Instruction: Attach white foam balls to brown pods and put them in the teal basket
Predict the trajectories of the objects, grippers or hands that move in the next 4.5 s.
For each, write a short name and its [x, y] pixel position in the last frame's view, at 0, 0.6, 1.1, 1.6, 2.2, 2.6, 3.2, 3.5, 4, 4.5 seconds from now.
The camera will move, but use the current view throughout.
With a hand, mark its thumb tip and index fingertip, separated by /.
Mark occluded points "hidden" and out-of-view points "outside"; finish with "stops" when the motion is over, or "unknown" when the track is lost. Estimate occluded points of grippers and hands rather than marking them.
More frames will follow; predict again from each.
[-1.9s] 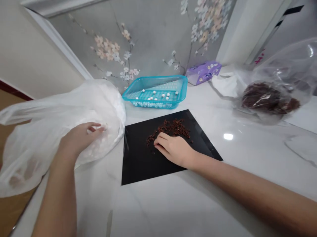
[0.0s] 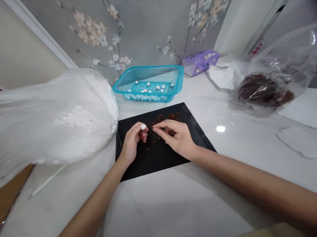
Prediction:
white foam ball: [143, 127] [148, 130] [148, 132] [147, 133] [148, 132] [148, 132] [148, 132] [148, 133] [149, 129] [149, 130]
small brown pod: [153, 128] [152, 130] [151, 131] [150, 132] [151, 133] [151, 133] [151, 132] [151, 134] [152, 128] [151, 131]
left hand: [143, 125]/[147, 131] [147, 128]/[152, 135] [147, 129]/[151, 136] [147, 131]/[149, 139] [147, 130]/[150, 139] [147, 130]/[150, 140] [147, 130]/[150, 140] [148, 131]/[151, 140] [147, 128]/[152, 135] [148, 129]/[149, 141]
right hand: [155, 131]/[153, 130] [154, 131]/[153, 132] [153, 132]/[153, 134] [153, 134]/[152, 136] [152, 135]/[155, 137] [152, 135]/[155, 138] [152, 135]/[155, 138] [152, 139]/[153, 136] [156, 131]/[154, 129] [156, 135]/[150, 135]

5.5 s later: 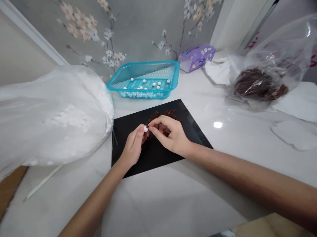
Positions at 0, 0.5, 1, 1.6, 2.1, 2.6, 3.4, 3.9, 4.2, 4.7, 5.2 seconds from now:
white foam ball: [146, 129] [145, 129] [145, 130] [147, 128] [147, 130] [150, 134] [125, 122] [139, 90] [145, 77] [128, 80] [128, 80]
small brown pod: [148, 127] [148, 128] [149, 127] [151, 127] [150, 129] [153, 134] hidden hidden hidden hidden hidden
left hand: [143, 126]/[145, 138] [143, 126]/[145, 138] [143, 128]/[145, 140] [150, 131]/[148, 128] [149, 132]/[145, 131] [151, 136]/[151, 136] [129, 117]/[130, 129] [146, 74]/[143, 85] [153, 81]/[147, 80] [51, 84]/[66, 85] [79, 122]/[76, 122]
right hand: [152, 129]/[150, 129] [154, 131]/[148, 131] [154, 136]/[147, 137] [152, 124]/[153, 127] [154, 130]/[152, 132] [157, 138]/[156, 136] [157, 125]/[154, 122] [157, 125]/[153, 121] [150, 137]/[145, 133] [152, 141]/[149, 142] [152, 139]/[150, 140]

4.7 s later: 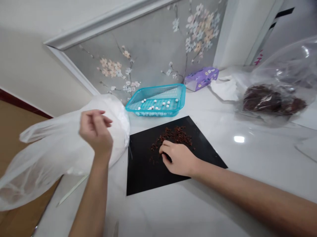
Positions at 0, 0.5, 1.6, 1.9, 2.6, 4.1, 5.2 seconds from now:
white foam ball: hidden hidden [155, 143] [157, 144] [157, 145] [158, 146] [161, 145]
left hand: [97, 114]/[105, 113] [107, 137]/[104, 137] [154, 144]/[159, 143] [156, 145]/[160, 144] [156, 143]/[162, 149] [157, 144]/[159, 154] [162, 147]/[162, 146]
right hand: [165, 155]/[162, 156] [165, 154]/[163, 155] [164, 138]/[163, 140] [164, 139]/[162, 139] [161, 142]/[162, 145] [158, 146]/[163, 147] [162, 141]/[163, 143]

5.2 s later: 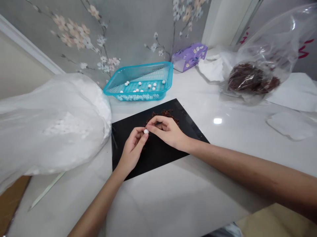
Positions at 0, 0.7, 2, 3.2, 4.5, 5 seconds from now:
white foam ball: [146, 132] [144, 130] [142, 131] [143, 133] [147, 81] [147, 81]
left hand: [147, 134]/[148, 132] [145, 132]/[145, 129] [143, 132]/[145, 132] [141, 130]/[145, 141] unknown
right hand: [147, 127]/[148, 129] [147, 128]/[148, 130] [154, 122]/[156, 126] [145, 136]/[144, 134] [142, 143]/[141, 140] [149, 140]/[146, 142]

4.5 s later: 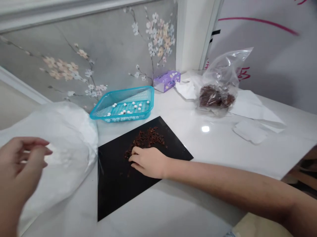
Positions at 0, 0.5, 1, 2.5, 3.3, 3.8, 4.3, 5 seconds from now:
right hand: [133, 166]/[131, 162] [139, 162]/[137, 164] [138, 157]/[136, 159] [139, 152]/[137, 153] [137, 156]/[136, 155] [138, 155]/[138, 153] [138, 156]/[135, 156] [137, 156]/[134, 157]

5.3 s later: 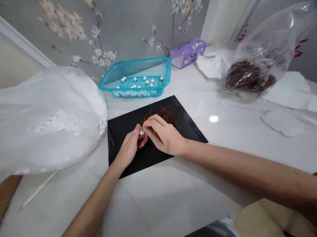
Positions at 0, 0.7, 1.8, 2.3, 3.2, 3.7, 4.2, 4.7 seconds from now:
right hand: [147, 129]/[143, 132] [146, 130]/[143, 133] [145, 136]/[142, 135] [144, 135]/[141, 135] [143, 136]/[142, 137] [143, 136]/[142, 136] [143, 133]/[143, 129] [143, 133]/[143, 134]

